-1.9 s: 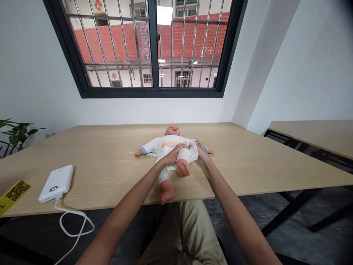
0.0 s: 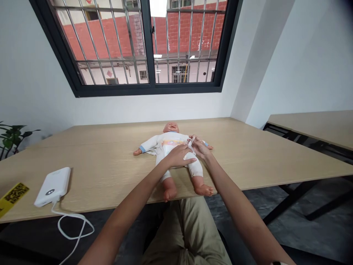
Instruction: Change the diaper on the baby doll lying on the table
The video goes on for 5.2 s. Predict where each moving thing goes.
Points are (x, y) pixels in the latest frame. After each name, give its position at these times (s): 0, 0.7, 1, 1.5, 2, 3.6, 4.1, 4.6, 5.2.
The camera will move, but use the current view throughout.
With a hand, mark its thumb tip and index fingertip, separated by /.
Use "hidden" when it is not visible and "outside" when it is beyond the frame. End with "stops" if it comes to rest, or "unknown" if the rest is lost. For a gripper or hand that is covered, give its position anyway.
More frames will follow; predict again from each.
left hand: (196, 161)/(193, 154) (198, 166)/(195, 160) (194, 155)/(192, 154) (179, 145)/(181, 140) (180, 147)/(180, 146) (154, 150)/(150, 150) (154, 157)/(156, 155) (149, 157)/(151, 153) (152, 154)/(148, 153)
right hand: (192, 140)/(192, 139) (180, 143)/(181, 143) (179, 144)/(180, 144) (181, 142)/(181, 143) (179, 143)/(182, 142) (195, 137)/(191, 144) stops

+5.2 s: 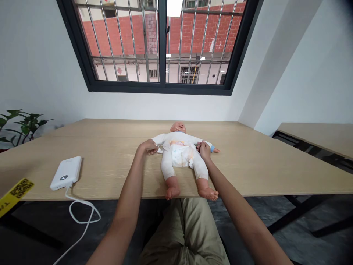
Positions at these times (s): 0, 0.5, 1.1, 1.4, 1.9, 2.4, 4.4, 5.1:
left hand: (158, 152)/(155, 151) (170, 143)/(166, 143) (172, 138)/(173, 143) (173, 143)/(176, 139) (175, 145)/(177, 142) (178, 146)/(179, 145) (180, 146)/(175, 144) (180, 144)/(176, 144)
right hand: (204, 138)/(199, 144) (166, 147)/(169, 146) (173, 143)/(174, 140) (176, 141)/(179, 139) (178, 144)/(181, 140) (210, 142)/(211, 142) unknown

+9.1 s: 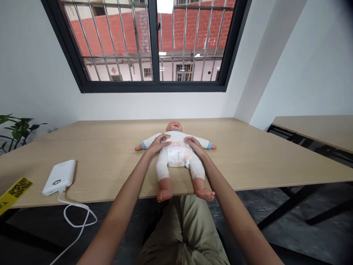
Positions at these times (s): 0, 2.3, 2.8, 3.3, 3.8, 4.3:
baby doll in white outfit: (176, 144) (193, 195) (207, 226) (213, 232) (219, 227) (221, 225)
white printed diaper: (178, 155) (190, 231) (193, 262) outside outside outside
left hand: (171, 143)/(171, 138) (177, 214)/(170, 185) (177, 233)/(165, 204) (194, 257)/(184, 261) (176, 245)/(184, 244) (173, 235)/(178, 231)
right hand: (185, 140)/(184, 139) (220, 192)/(215, 166) (237, 225)/(246, 191) (231, 213)/(236, 179) (236, 225)/(254, 199) (235, 225)/(246, 207)

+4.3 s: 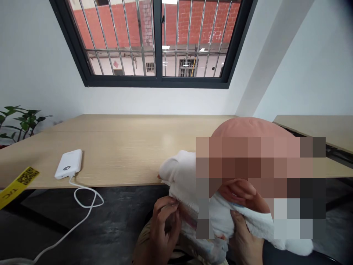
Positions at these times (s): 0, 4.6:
baby doll in white outfit: (215, 208) (224, 152)
right hand: (228, 208)/(239, 194) (258, 150)/(251, 143)

